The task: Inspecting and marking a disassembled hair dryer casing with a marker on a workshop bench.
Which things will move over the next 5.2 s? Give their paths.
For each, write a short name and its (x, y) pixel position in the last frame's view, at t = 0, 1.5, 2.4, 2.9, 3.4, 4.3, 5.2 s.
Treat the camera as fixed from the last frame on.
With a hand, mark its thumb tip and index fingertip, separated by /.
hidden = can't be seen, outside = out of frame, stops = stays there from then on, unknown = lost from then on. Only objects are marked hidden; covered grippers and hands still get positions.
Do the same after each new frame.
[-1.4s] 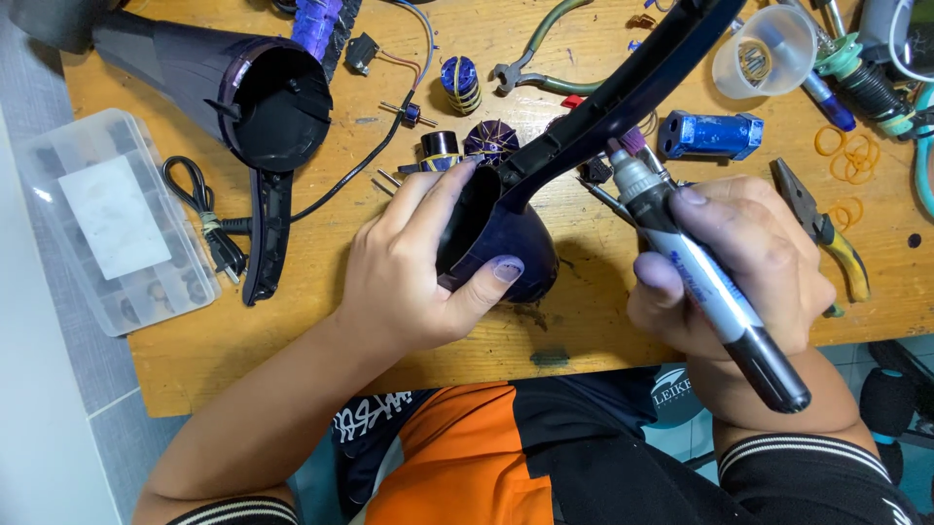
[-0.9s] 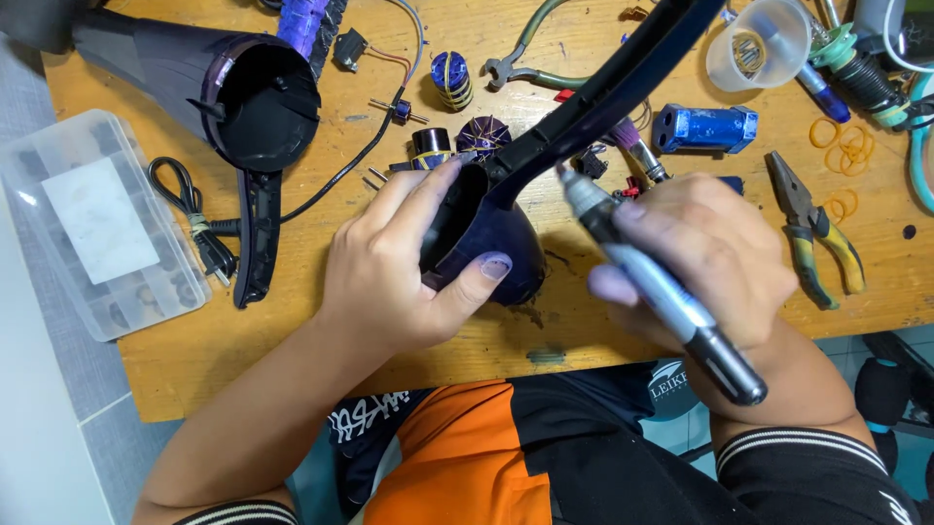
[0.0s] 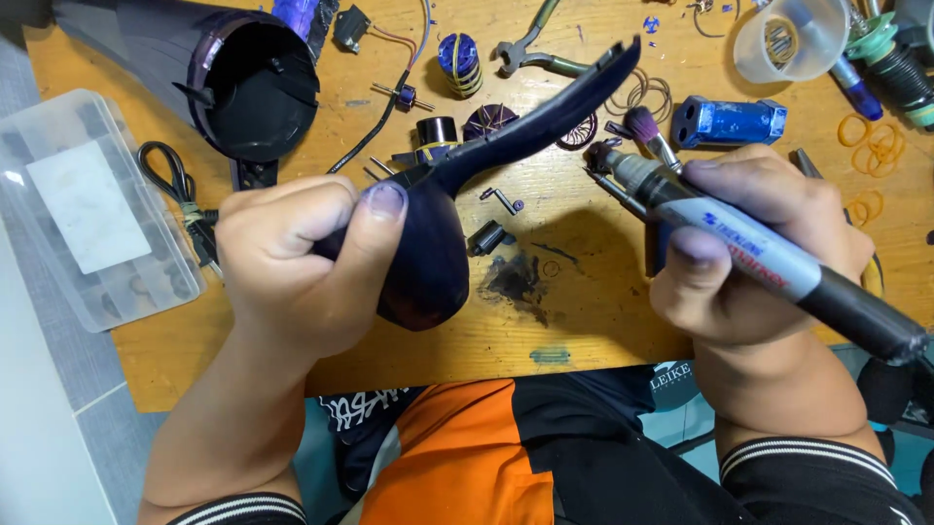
purple hair dryer rear casing with grille: (430, 233) (433, 241) (395, 231) (397, 232) (404, 234) (421, 237) (439, 231)
black marker with pale blue label: (752, 251) (791, 241) (835, 257) (838, 259) (726, 288) (682, 282) (664, 282)
left hand: (387, 186)/(313, 269) (377, 212)/(295, 282) (324, 188)/(237, 259) (325, 191)/(246, 260) (337, 192)/(247, 258) (371, 199)/(278, 263) (391, 179)/(331, 262)
right hand: (686, 239)/(700, 166) (714, 221)/(733, 154) (768, 235)/(799, 160) (771, 244)/(788, 169) (673, 277)/(678, 224) (627, 282)/(636, 216) (606, 283)/(611, 225)

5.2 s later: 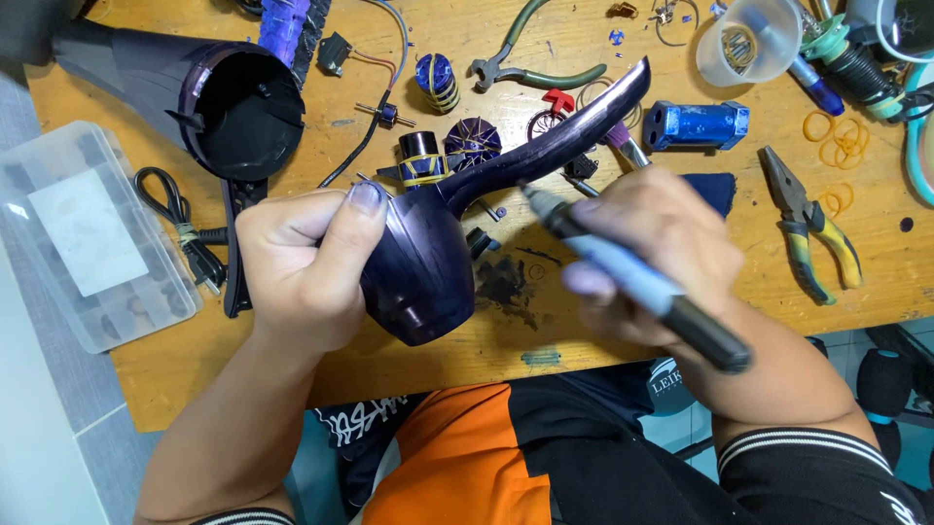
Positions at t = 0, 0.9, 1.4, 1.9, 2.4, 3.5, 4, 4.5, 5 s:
purple hair dryer rear casing with grille: (420, 238) (416, 240) (403, 238) (393, 240) (395, 240) (390, 233) (407, 231) stops
black marker with pale blue label: (630, 274) (701, 242) (752, 240) (795, 234) (724, 248) (752, 251) (665, 261) (622, 278) (632, 286)
left hand: (373, 191)/(319, 270) (364, 187)/(309, 266) (342, 182)/(285, 258) (331, 185)/(268, 259) (337, 184)/(279, 264) (332, 169)/(296, 255) (344, 170)/(360, 247) (346, 166)/(374, 224) (355, 162)/(390, 199)
right hand: (576, 278)/(580, 224) (633, 223)/(649, 172) (684, 232)/(699, 164) (736, 218)/(739, 148) (672, 244)/(675, 187) (683, 250)/(701, 188) (606, 258)/(623, 199) (568, 271)/(583, 221) (569, 285)/(590, 223)

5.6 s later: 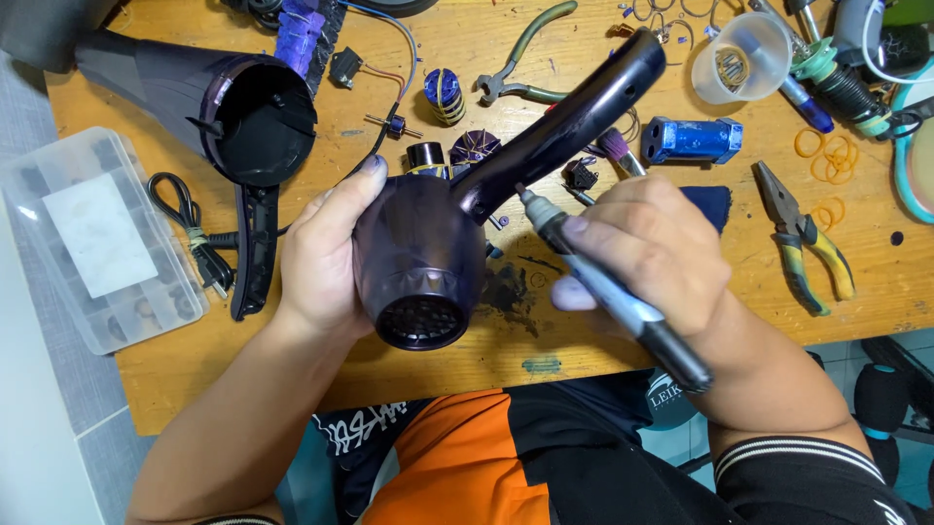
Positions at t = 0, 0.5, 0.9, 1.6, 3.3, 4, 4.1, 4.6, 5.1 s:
purple hair dryer rear casing with grille: (426, 233) (438, 242) (445, 248) (417, 209) (470, 241) (487, 229) (483, 228) (477, 224) (488, 219)
black marker with pale blue label: (613, 289) (677, 257) (694, 255) (773, 220) (621, 251) (650, 245) (651, 240) (640, 235) (657, 234)
left hand: (375, 165)/(402, 196) (382, 185)/(354, 265) (392, 204)/(347, 274) (327, 175)/(328, 260) outside unknown
right hand: (559, 292)/(578, 234) (615, 246)/(635, 195) (636, 232)/(654, 178) (718, 232)/(748, 188) (512, 339)/(595, 268) (528, 331)/(620, 259) (528, 329)/(620, 258) (522, 328)/(614, 247) (526, 325)/(622, 250)

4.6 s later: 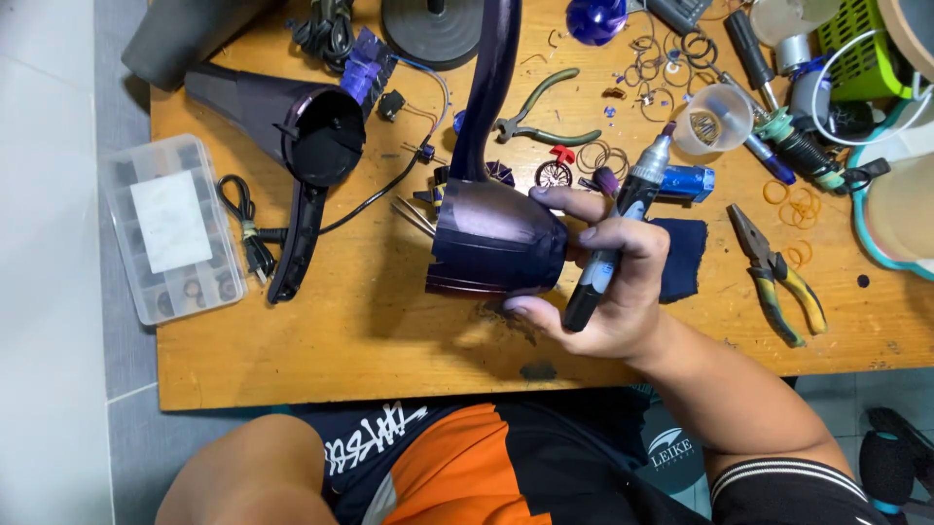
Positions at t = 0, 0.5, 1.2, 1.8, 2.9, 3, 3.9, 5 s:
purple hair dryer rear casing with grille: (489, 219) (498, 216) (501, 203) (483, 212) (471, 198) (467, 201) (471, 221) (461, 224)
black marker with pale blue label: (616, 233) (629, 233) (629, 240) (596, 263) (674, 243) (682, 233) (622, 261) (648, 271)
right hand: (520, 310)/(595, 240) (523, 309)/(601, 243) (518, 297)/(583, 249) (526, 309)/(544, 273) (651, 253)/(676, 194) (650, 252)/(672, 188) (563, 250)/(593, 215) (588, 255)/(617, 221)

